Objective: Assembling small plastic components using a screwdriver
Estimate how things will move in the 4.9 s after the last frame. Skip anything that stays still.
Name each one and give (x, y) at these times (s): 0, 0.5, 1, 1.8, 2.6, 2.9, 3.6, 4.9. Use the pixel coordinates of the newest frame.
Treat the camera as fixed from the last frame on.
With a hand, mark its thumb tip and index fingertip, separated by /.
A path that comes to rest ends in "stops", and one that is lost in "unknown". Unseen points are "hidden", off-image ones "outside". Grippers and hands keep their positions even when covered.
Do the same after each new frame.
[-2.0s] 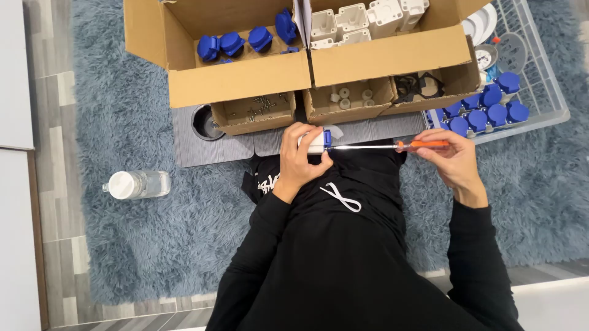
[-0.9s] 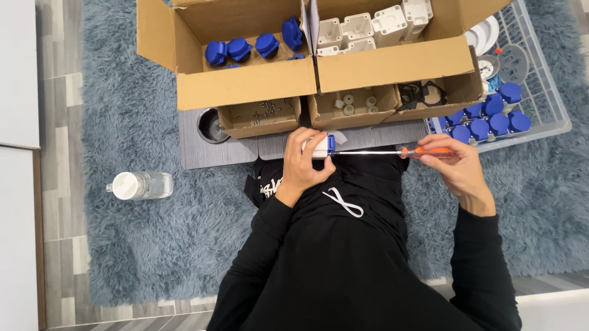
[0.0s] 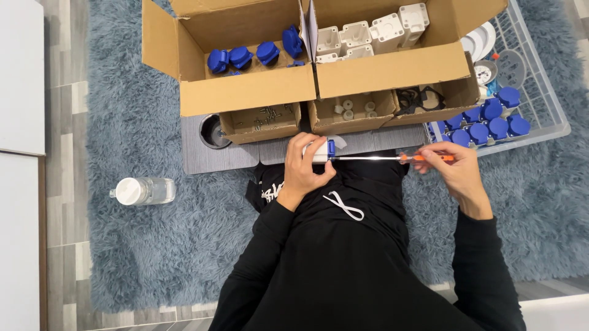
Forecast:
left hand: (328, 158)/(323, 139) (328, 157)/(323, 139) (330, 156)/(323, 139) (301, 135)/(296, 134) (331, 164)/(317, 137) (327, 166)/(314, 139) (335, 163)/(319, 149) (337, 164)/(330, 141)
right hand: (423, 152)/(419, 151) (421, 154)/(418, 153) (422, 167)/(428, 160) (434, 162)/(438, 154) (439, 157)/(437, 148) (443, 155)/(442, 146) (428, 154)/(428, 147) (427, 148)/(413, 149)

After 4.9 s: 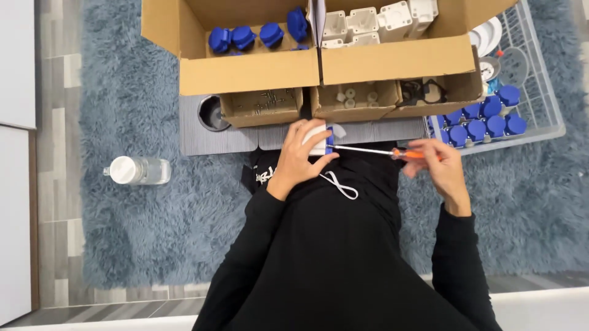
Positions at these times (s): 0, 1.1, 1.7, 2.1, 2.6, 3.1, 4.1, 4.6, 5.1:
left hand: (338, 155)/(332, 131) (333, 152)/(334, 132) (328, 148)/(333, 133) (327, 149)/(333, 133) (326, 149)/(333, 134) (326, 148)/(334, 133) (328, 147)/(333, 133) (330, 145)/(333, 134) (325, 143)/(327, 140)
right hand: (427, 144)/(413, 144) (412, 155)/(415, 143) (420, 155)/(416, 143) (417, 158)/(422, 147) (417, 157)/(422, 142) (418, 152)/(422, 144) (419, 158)/(423, 150) (422, 159)/(424, 150) (425, 161)/(429, 152)

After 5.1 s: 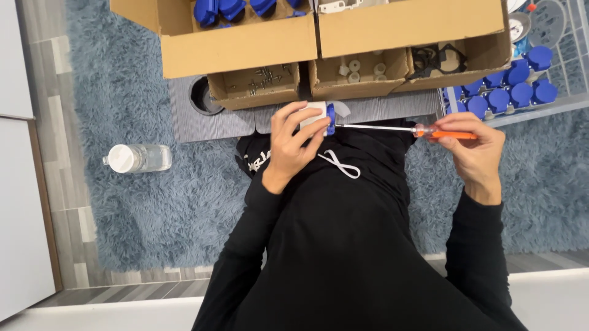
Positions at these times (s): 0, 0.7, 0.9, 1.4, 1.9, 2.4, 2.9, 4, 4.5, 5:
left hand: (325, 124)/(328, 119) (328, 132)/(311, 108) (332, 136)/(318, 102) (327, 129)/(321, 115) (332, 130)/(328, 120) (331, 131)/(332, 121) (331, 131)/(334, 122) (332, 131)/(335, 123) (328, 130)/(334, 123) (327, 130)/(333, 122)
right hand: (439, 139)/(444, 127) (458, 122)/(456, 118) (457, 122)/(455, 120) (456, 126)/(455, 122) (450, 128)/(448, 123) (433, 131)/(432, 127) (428, 142)/(430, 120) (433, 138)/(436, 124) (431, 135)/(433, 124) (431, 135)/(432, 126)

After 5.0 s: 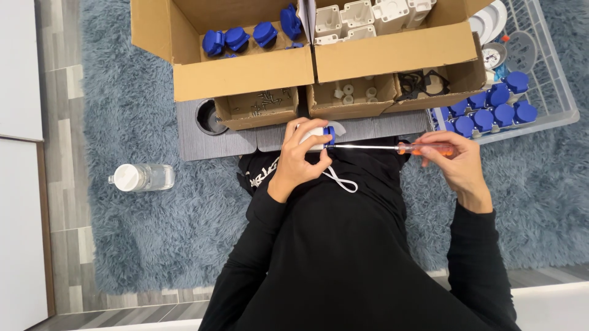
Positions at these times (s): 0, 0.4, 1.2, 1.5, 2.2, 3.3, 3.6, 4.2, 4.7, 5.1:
orange-handled screwdriver: (398, 148) (397, 149) (400, 149) (403, 146) (411, 145) (412, 142) (406, 147) (397, 145) stops
left hand: (324, 147)/(330, 139) (324, 147)/(330, 140) (325, 146)/(329, 140) (328, 145)/(330, 140) (327, 140)/(329, 140) (328, 149)/(314, 126) (324, 148)/(315, 142) (325, 148)/(324, 138) stops
right hand: (420, 151)/(421, 142) (427, 138)/(416, 142) (425, 151)/(425, 144) (426, 153)/(431, 142) (440, 153)/(446, 145) (453, 139)/(453, 137) (444, 143)/(444, 139) (431, 141)/(431, 137) (419, 149)/(421, 139) (422, 148)/(425, 139)

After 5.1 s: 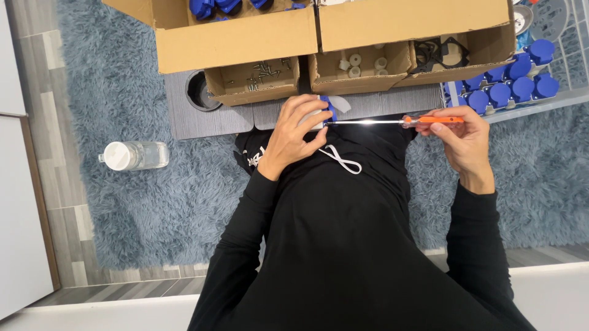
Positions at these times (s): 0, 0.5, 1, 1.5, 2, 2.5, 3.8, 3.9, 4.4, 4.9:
right hand: (433, 125)/(436, 116) (428, 134)/(433, 125) (423, 125)/(428, 113) (422, 122)/(424, 113) (427, 117)/(422, 111) (420, 120)/(414, 114) (419, 124)/(418, 109) (429, 112)/(420, 113) stops

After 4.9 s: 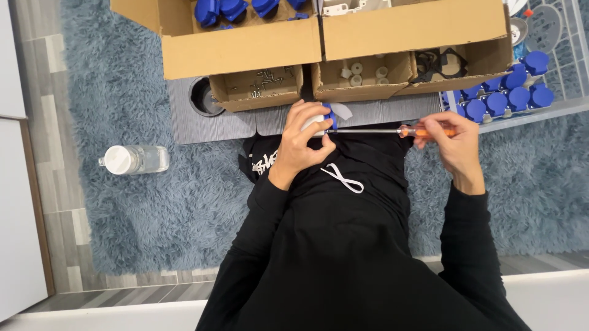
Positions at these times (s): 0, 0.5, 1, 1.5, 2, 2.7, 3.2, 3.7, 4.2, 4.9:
orange-handled screwdriver: (399, 131) (399, 132) (402, 130) (410, 129) (416, 115) (399, 111) stops
blue socket cap with black insert: (330, 118) (329, 118) (330, 118) (328, 117) (325, 123) (323, 125) (325, 122) (326, 123) (337, 127) (333, 153)
left hand: (326, 134)/(332, 125) (327, 133)/(331, 125) (329, 132)/(332, 124) (332, 128)/(334, 122) (311, 116)/(313, 117) (277, 99)/(270, 105) (325, 138)/(322, 124) (320, 137)/(320, 124) (320, 137)/(320, 127) (329, 160)/(332, 129)
right hand: (427, 120)/(422, 118) (421, 126)/(423, 117) (430, 121)/(425, 118) (434, 131)/(435, 122) (439, 118)/(441, 112) (415, 116)/(420, 110) (350, 139)/(349, 125) (324, 136)/(321, 118) (337, 143)/(345, 122) (338, 167)/(345, 142)

